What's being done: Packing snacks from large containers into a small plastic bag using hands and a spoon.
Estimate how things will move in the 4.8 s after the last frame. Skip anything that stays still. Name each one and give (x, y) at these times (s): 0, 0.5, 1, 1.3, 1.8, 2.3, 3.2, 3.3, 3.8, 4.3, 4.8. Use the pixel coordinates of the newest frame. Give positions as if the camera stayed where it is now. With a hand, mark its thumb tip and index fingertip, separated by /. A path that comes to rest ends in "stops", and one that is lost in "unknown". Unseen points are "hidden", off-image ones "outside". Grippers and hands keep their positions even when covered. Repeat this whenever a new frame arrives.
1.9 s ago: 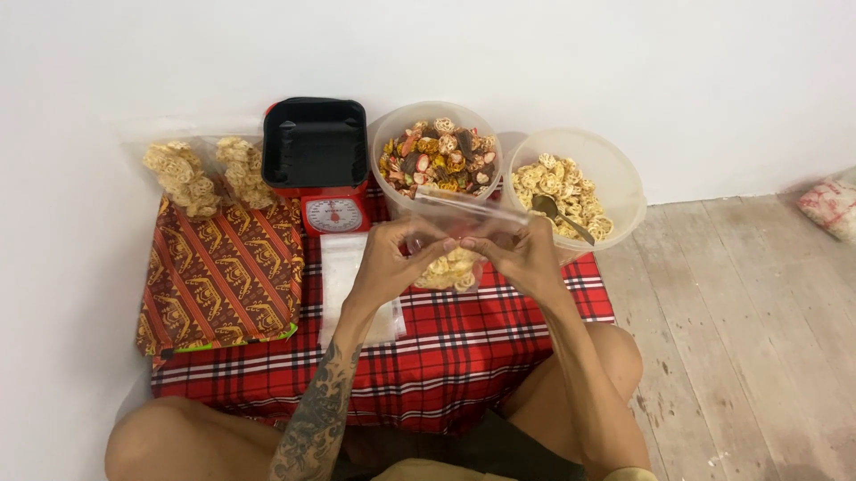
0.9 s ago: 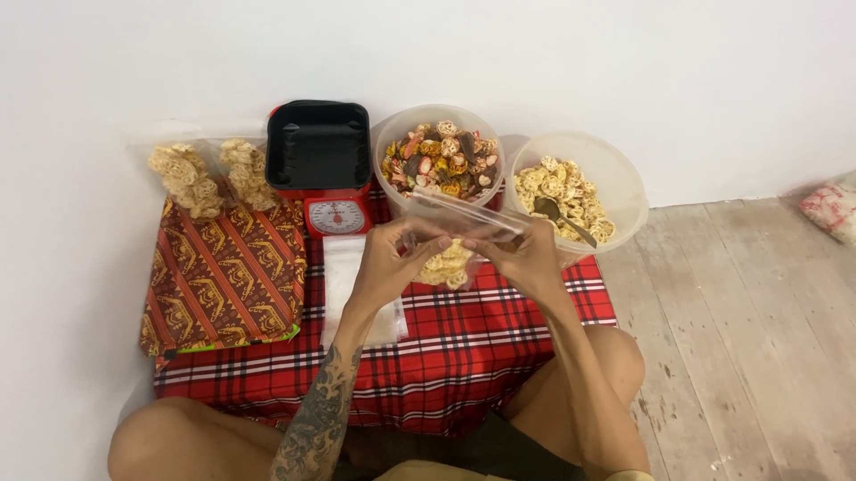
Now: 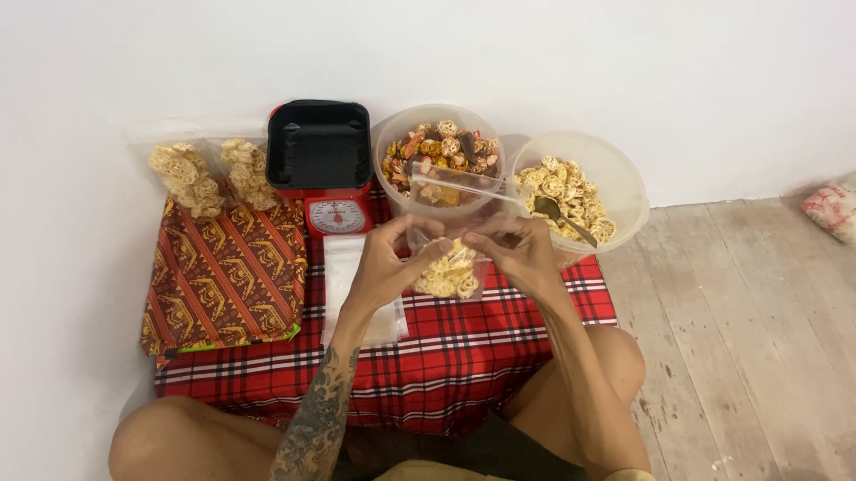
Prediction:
small clear zip bag with snacks: (456, 232) (453, 220) (437, 215) (444, 218) (450, 214) (472, 197) (452, 211) (448, 209) (457, 224) stops
left hand: (448, 251)/(440, 235) (462, 231)/(439, 225) (437, 234)/(423, 222) (442, 239)/(431, 227) (439, 230)/(431, 229) (440, 267)/(438, 264) (440, 257)/(414, 224) (448, 258)/(435, 246) (442, 256)/(434, 244) stops
right hand: (467, 242)/(470, 241) (427, 300)/(455, 224) (455, 267)/(446, 235) (449, 253)/(452, 238) (448, 246)/(454, 243) (457, 218)/(464, 216) (455, 235)/(458, 230) (451, 240)/(454, 230) (456, 256)/(469, 247) (448, 259)/(460, 249) (452, 254)/(467, 256)

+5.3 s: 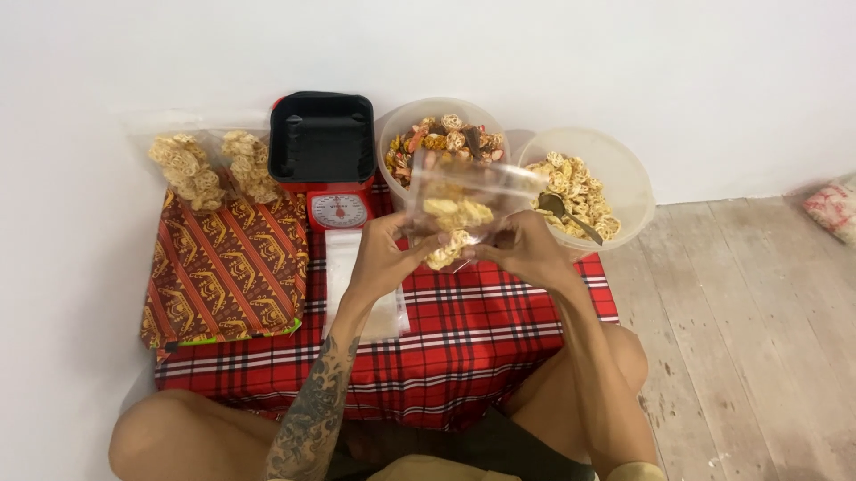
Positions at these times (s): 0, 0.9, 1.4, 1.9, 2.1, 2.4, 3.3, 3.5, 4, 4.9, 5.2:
small clear zip bag with snacks: (465, 211) (451, 226) (447, 240) (448, 235) (447, 243) (453, 239) (459, 229) (456, 231) (448, 208) (454, 226) (449, 235)
left hand: (447, 242)/(441, 231) (450, 222)/(444, 214) (445, 228)/(438, 220) (440, 236)/(437, 230) (442, 240)/(439, 228) (439, 239)/(434, 231) (445, 241)/(442, 234) (441, 239)/(438, 234) (446, 233)/(434, 227) (453, 248)/(444, 233) (450, 242)/(445, 239)
right hand: (470, 255)/(475, 252) (462, 255)/(463, 228) (458, 242)/(461, 224) (457, 247)/(464, 243) (453, 245)/(459, 241) (452, 248)/(452, 238) (461, 238)/(467, 229) (455, 253)/(457, 233) (440, 259)/(473, 209) (463, 252)/(472, 249) (456, 254)/(467, 242)

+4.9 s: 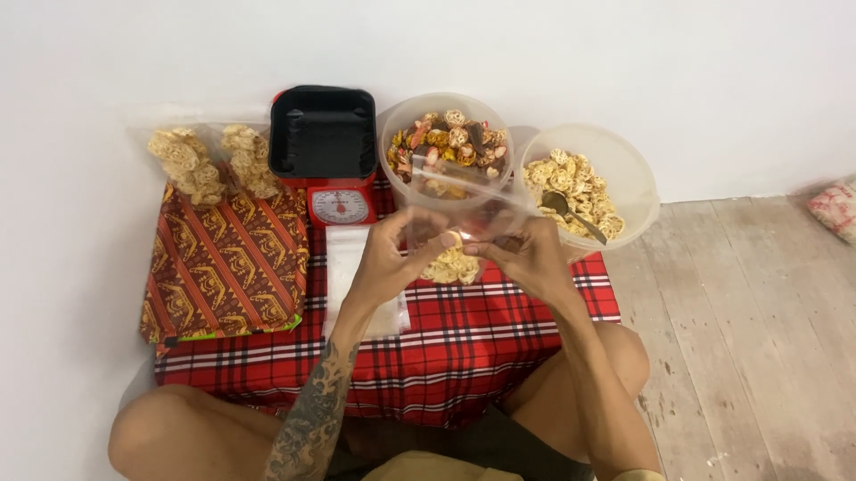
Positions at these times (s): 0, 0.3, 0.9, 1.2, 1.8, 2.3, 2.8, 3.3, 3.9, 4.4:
small clear zip bag with snacks: (457, 224) (452, 234) (450, 214) (435, 216) (447, 232) (447, 238) (454, 250) (456, 257) (458, 261) (444, 254)
left hand: (455, 247)/(446, 232) (453, 241)/(448, 237) (468, 232)/(411, 171) (494, 233)/(391, 170) (482, 264)/(418, 184) (481, 267)/(434, 192) (488, 293)/(444, 201) (488, 303)/(449, 207) (485, 307)/(455, 209) (452, 268)/(454, 256)
right hand: (466, 251)/(475, 248) (459, 253)/(470, 241) (462, 242)/(474, 243) (449, 255)/(458, 249) (487, 254)/(466, 236) (484, 244)/(466, 234) (472, 253)/(459, 251) (469, 251)/(458, 251) (462, 260)/(456, 259) (464, 245)/(446, 257)

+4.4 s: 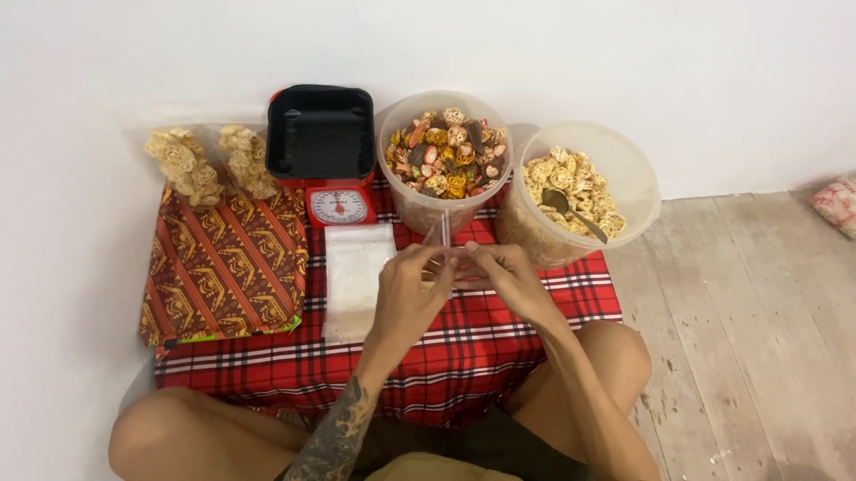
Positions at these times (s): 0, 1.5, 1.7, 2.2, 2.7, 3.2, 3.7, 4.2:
small clear zip bag with snacks: (445, 251) (457, 253) (459, 253) (463, 253) (466, 244) (466, 239) stops
metal spoon: (571, 211) (571, 211) (571, 211) (571, 211) (576, 208) (579, 207) (589, 193) (593, 191)
left hand: (453, 266)/(455, 254) (474, 290)/(457, 199) (473, 293)/(462, 200) (429, 288)/(429, 222) (489, 276)/(468, 196) (486, 268)/(462, 200) stops
right hand: (466, 242)/(447, 255) (464, 252)/(467, 234) (463, 259)/(456, 257) (483, 257)/(495, 241) (475, 246)/(479, 232) (593, 215)/(595, 210) (604, 173)/(586, 180) (645, 173)/(617, 181)

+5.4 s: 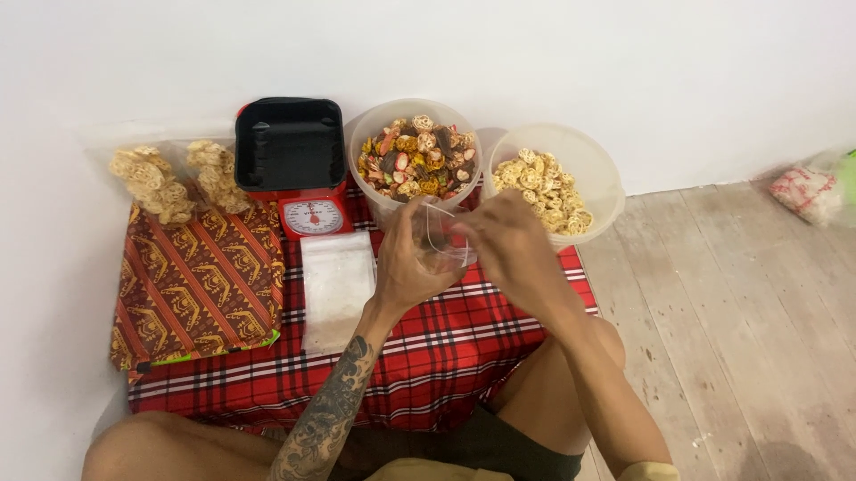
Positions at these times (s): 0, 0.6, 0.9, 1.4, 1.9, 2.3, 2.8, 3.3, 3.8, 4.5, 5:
small clear zip bag with snacks: (440, 239) (442, 240) (445, 240) (448, 240) (448, 239) (453, 240) (447, 251) (450, 246) stops
metal spoon: (457, 238) (520, 184) (544, 187) (545, 187) (552, 188) (569, 187) (477, 225) (558, 195) (555, 191) (543, 201) (552, 189)
left hand: (473, 261)/(431, 200) (467, 262)/(431, 202) (467, 261)/(435, 201) (467, 263)/(437, 203) (469, 263)/(439, 203) (477, 266)/(448, 201) (483, 265)/(452, 206) (479, 264)/(445, 204) stops
right hand: (462, 227)/(452, 227) (572, 165)/(553, 180) (567, 171)/(559, 181) (575, 169)/(557, 178) (596, 170)/(575, 180) (627, 164)/(605, 173) (496, 196)/(488, 204) (585, 171)/(574, 179) (598, 177)/(578, 184) (592, 168)/(572, 182) (604, 170)/(576, 182)

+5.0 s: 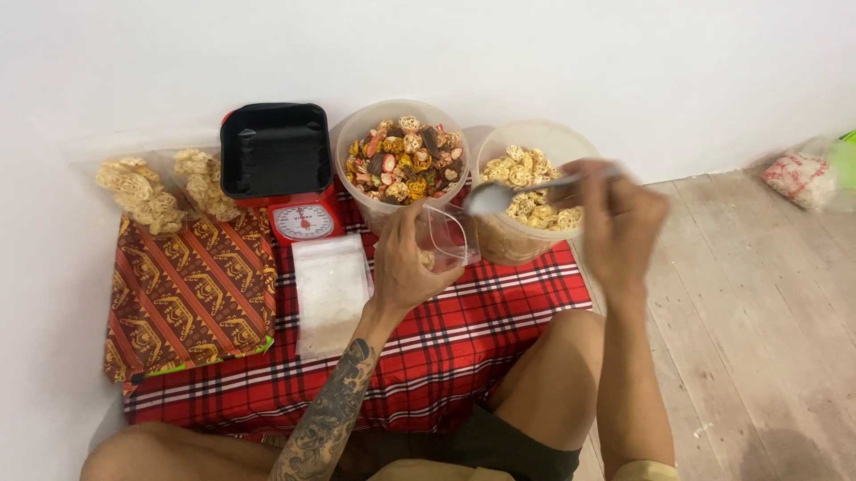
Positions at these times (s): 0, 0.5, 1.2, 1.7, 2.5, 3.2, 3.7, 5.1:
metal spoon: (535, 186) (544, 186) (544, 174) (546, 182) (545, 195) (542, 195) (542, 195) (566, 187)
right hand: (586, 165)/(559, 178) (574, 171)/(561, 180) (572, 162)/(559, 166) (582, 168)/(564, 176) (581, 175)/(564, 183) (583, 172)/(569, 182) (588, 171)/(571, 182) (615, 167)/(596, 176)

